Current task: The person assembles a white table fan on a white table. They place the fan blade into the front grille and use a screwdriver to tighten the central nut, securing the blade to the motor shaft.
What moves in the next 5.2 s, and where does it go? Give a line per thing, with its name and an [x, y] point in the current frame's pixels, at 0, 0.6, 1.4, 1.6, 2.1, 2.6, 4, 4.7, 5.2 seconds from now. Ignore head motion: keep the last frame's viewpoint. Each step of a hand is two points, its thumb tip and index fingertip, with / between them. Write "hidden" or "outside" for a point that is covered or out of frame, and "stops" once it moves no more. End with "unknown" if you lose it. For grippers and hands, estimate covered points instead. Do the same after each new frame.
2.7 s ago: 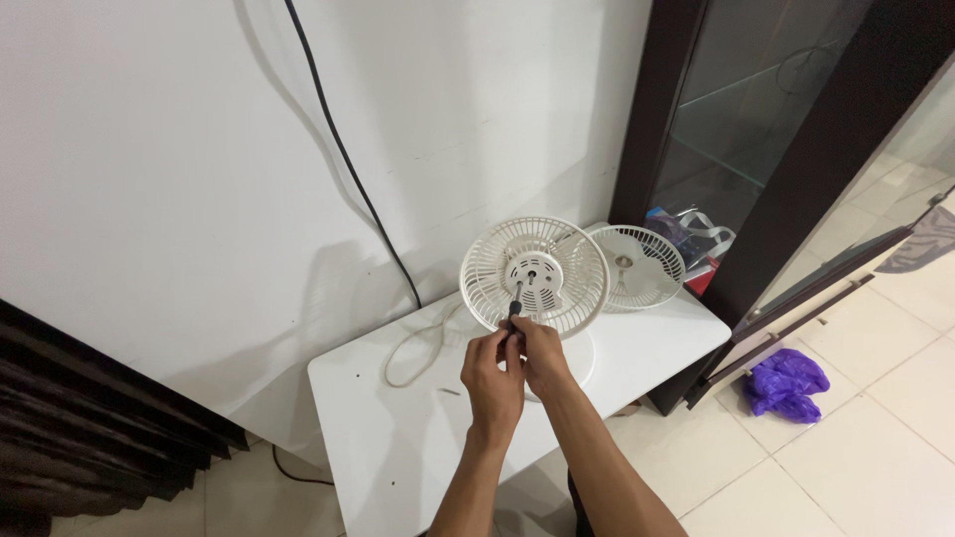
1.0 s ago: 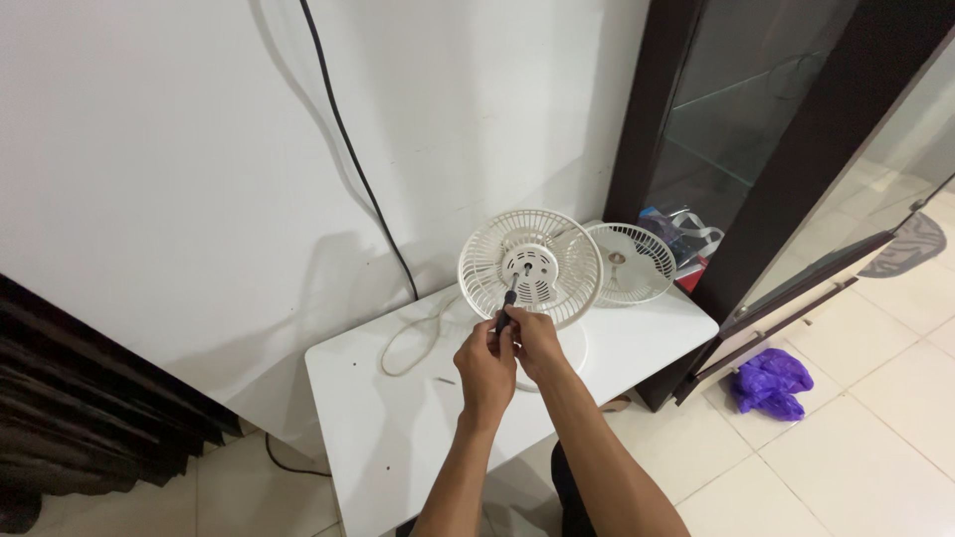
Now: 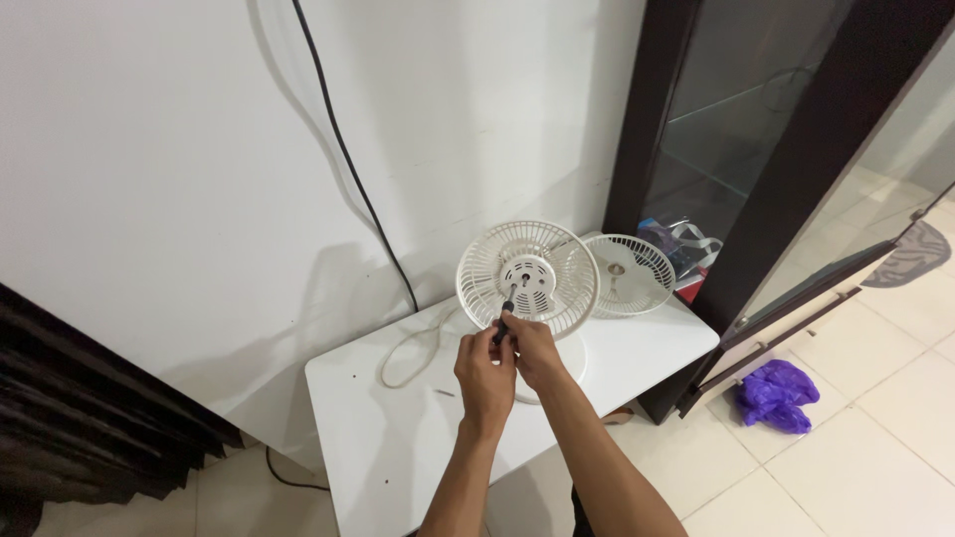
left hand: [506, 338]/[498, 326] [509, 336]/[502, 322] [504, 342]/[496, 322] [504, 337]/[499, 317] [505, 336]/[496, 318] [500, 316]/[507, 321] [501, 312]/[504, 313] [510, 310]/[510, 303] [503, 310]/[509, 304]
right hand: [509, 315]/[497, 327] [509, 310]/[497, 323] [504, 311]/[495, 321] [502, 310]/[494, 322] [507, 311]/[494, 322] [526, 279]/[534, 294] [521, 281]/[520, 303] stops

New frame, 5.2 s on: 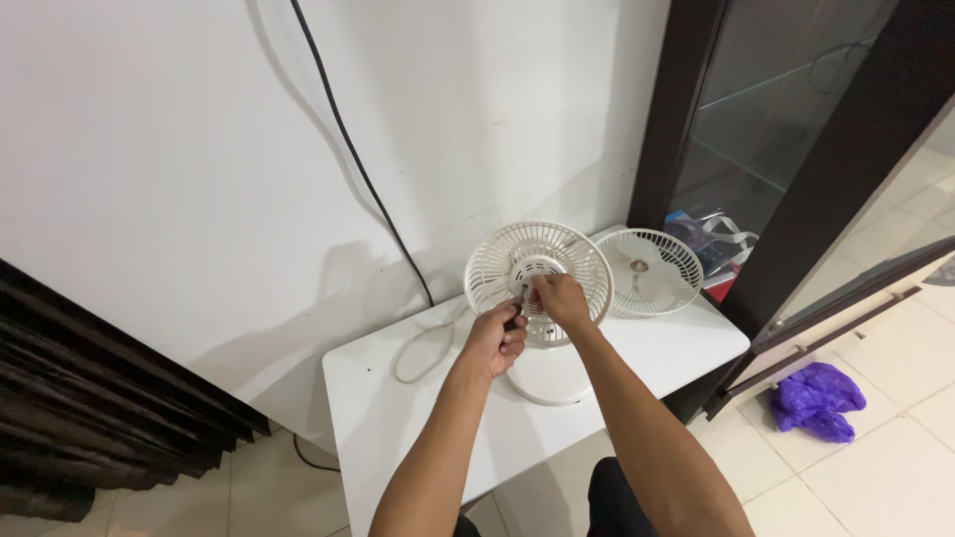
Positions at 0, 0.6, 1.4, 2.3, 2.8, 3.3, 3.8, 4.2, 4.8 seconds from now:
left hand: [513, 307]/[520, 301] [523, 321]/[519, 299] [521, 309]/[527, 299] [522, 324]/[518, 296] [525, 330]/[516, 296] [516, 306]/[527, 294] [521, 307]/[523, 292] [523, 328]/[518, 291] [509, 297]/[523, 287]
right hand: [537, 276]/[534, 300] [537, 276]/[534, 299] [534, 278]/[534, 302] [533, 280]/[535, 302] [534, 277]/[535, 299] [533, 279]/[535, 300] [534, 280]/[536, 302] [534, 280]/[536, 301] [548, 276]/[557, 281]

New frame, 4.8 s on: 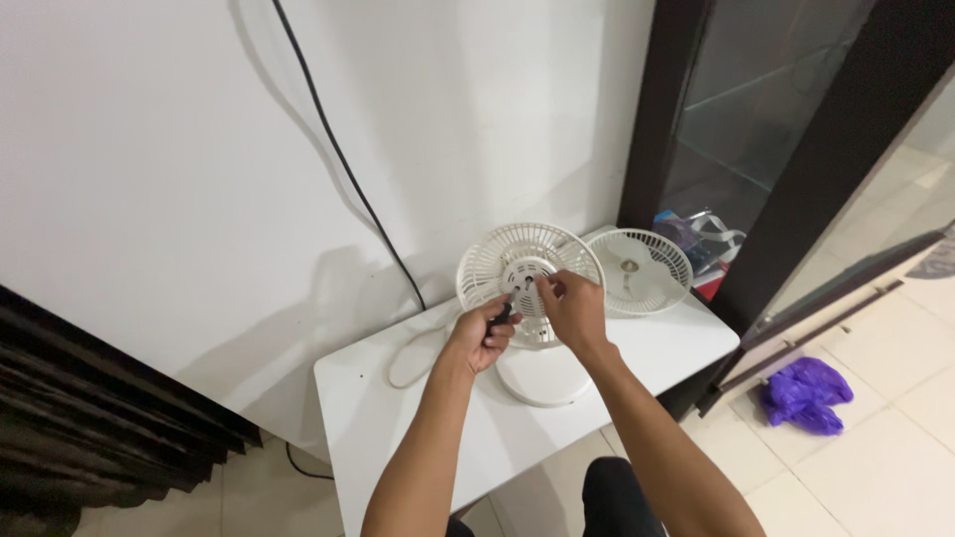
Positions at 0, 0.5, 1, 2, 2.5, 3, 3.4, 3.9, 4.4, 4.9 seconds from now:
left hand: [501, 300]/[515, 290] [513, 305]/[523, 292] [512, 310]/[515, 290] [512, 303]/[522, 291] [516, 302]/[520, 287] [521, 318]/[511, 290] [505, 295]/[518, 285] [516, 302]/[525, 288] stops
right hand: [540, 278]/[549, 283] [536, 295]/[525, 278] stops

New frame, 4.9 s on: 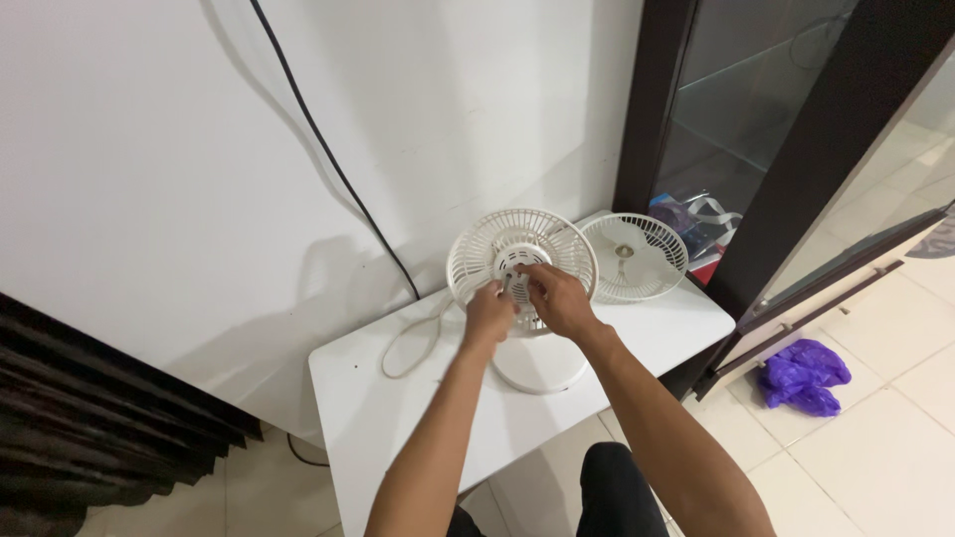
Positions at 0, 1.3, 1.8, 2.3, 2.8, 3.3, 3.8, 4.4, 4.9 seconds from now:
right hand: [531, 286]/[517, 267] [530, 290]/[514, 272] [526, 291]/[512, 270] [560, 267]/[563, 254] [532, 288]/[515, 258] [534, 286]/[513, 267] stops

